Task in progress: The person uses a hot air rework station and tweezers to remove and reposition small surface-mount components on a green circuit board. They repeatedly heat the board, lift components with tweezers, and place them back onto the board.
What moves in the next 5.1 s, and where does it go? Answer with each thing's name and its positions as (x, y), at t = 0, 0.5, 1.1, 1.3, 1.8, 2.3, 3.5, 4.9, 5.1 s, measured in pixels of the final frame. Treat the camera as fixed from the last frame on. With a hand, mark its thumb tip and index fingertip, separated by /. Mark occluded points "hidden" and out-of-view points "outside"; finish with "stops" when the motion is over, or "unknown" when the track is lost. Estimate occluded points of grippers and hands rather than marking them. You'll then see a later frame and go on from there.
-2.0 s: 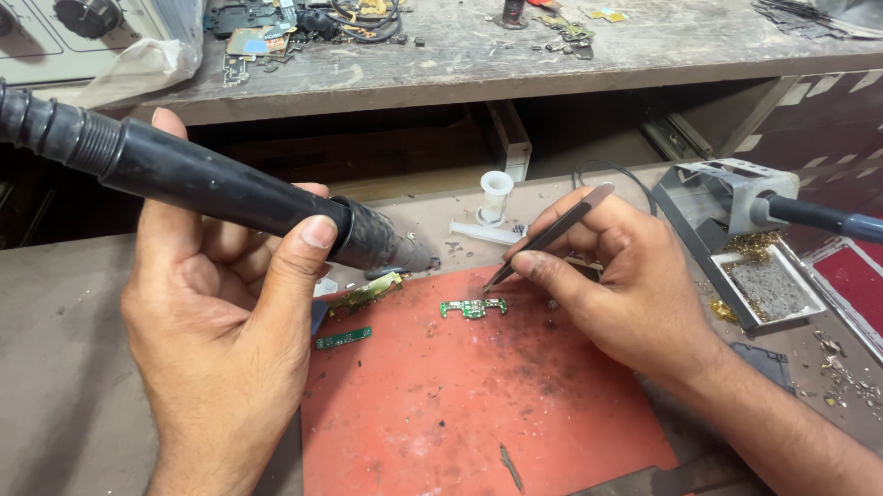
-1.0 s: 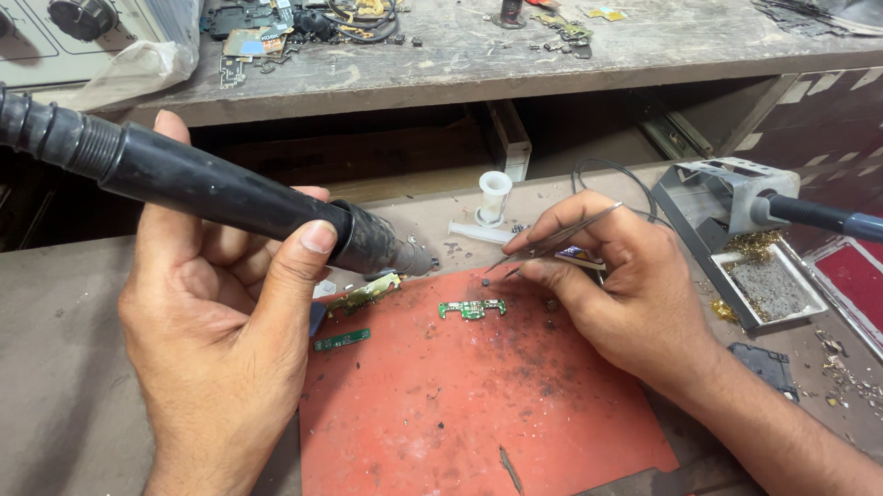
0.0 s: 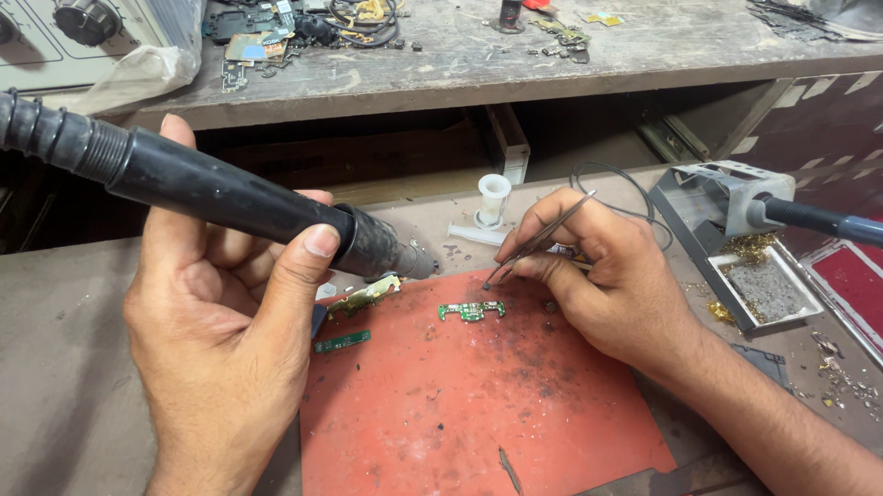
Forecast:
black hot air gun: (233, 198) (232, 198) (231, 200) (231, 201) (231, 200) (233, 201) (255, 205) (274, 207) (274, 207)
tiny surface-mount component: (486, 287) (486, 287) (486, 287) (486, 287) (486, 287) (487, 291) (483, 294) (473, 303) (473, 303)
left hand: (320, 233)/(176, 120) (318, 234)/(175, 123) (317, 234)/(174, 126) (316, 236)/(176, 128) (316, 236)/(174, 126) (318, 237)/(173, 129) (337, 251)/(213, 133) (348, 249)/(240, 137) (348, 250)/(241, 138)
right hand: (534, 256)/(523, 245) (537, 257)/(527, 242) (533, 261)/(519, 253) (529, 260)/(520, 254) (540, 264)/(516, 256) (538, 264)/(517, 260) (524, 267)/(526, 249) (513, 275)/(513, 244) (514, 277)/(515, 247)

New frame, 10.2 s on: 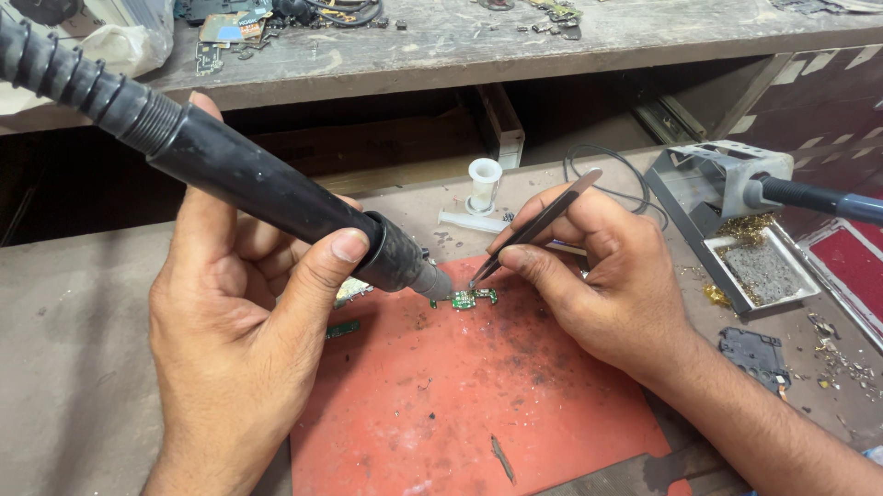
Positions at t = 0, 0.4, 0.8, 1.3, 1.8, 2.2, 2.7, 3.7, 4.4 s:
black hot air gun: (265, 186) (261, 185) (260, 185) (244, 184) (242, 183) (241, 182) (253, 185) (263, 185) (252, 181)
black tweezers: (535, 227) (537, 227) (532, 228) (520, 231) (517, 231) (516, 232) (516, 233) (530, 225) (529, 227)
left hand: (349, 240)/(202, 104) (350, 235)/(194, 99) (346, 235)/(196, 102) (331, 234)/(181, 106) (330, 230)/(174, 102) (332, 230)/(174, 101) (336, 237)/(195, 109) (346, 237)/(202, 106) (337, 229)/(211, 107)
right hand: (517, 254)/(520, 227) (516, 254)/(519, 227) (514, 255)/(516, 228) (503, 259)/(504, 230) (501, 261)/(502, 230) (501, 262)/(501, 232) (500, 262)/(501, 231) (512, 252)/(511, 227) (511, 256)/(512, 229)

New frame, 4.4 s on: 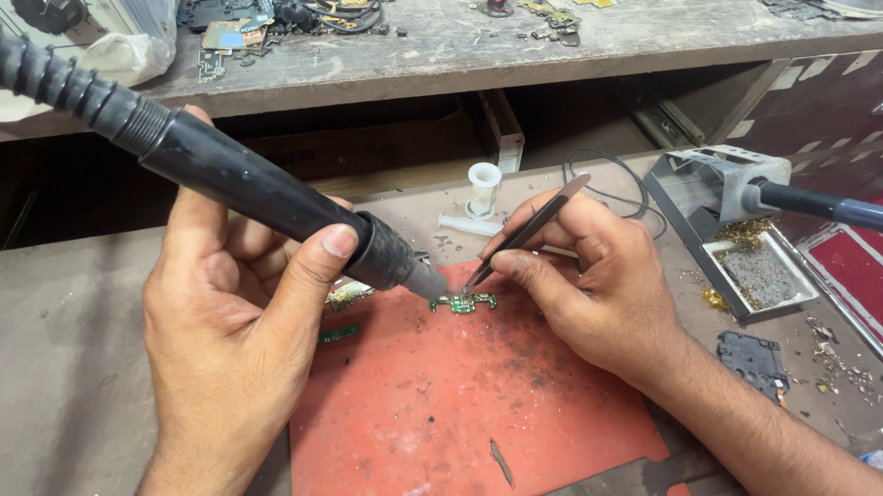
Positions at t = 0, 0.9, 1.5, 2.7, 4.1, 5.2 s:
left hand: (339, 232)/(215, 112) (340, 234)/(241, 131) (340, 237)/(281, 171) (343, 235)/(232, 122) (343, 228)/(216, 109) (348, 238)/(228, 120)

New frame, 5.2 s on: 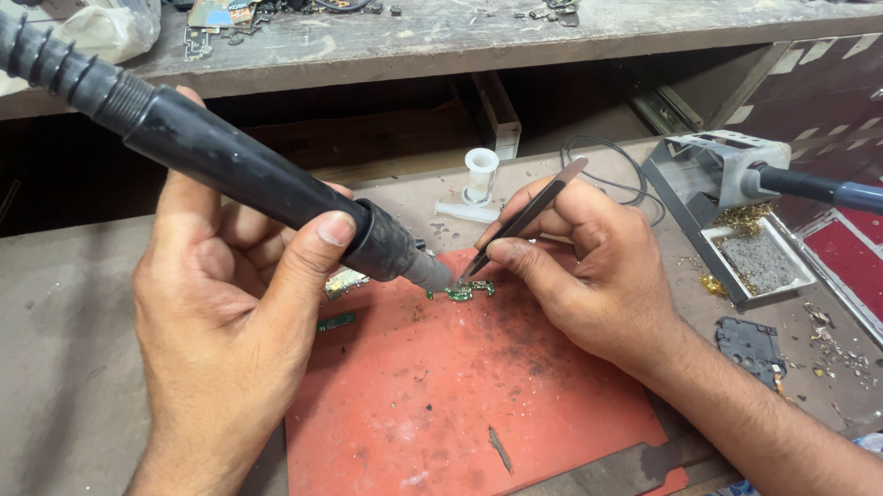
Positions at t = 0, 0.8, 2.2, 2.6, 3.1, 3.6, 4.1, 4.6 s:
left hand: (336, 219)/(206, 95) (338, 214)/(187, 82) (340, 222)/(196, 85) (340, 222)/(194, 88) (340, 218)/(193, 81) (339, 228)/(197, 94) (332, 220)/(186, 84) (331, 217)/(180, 84)

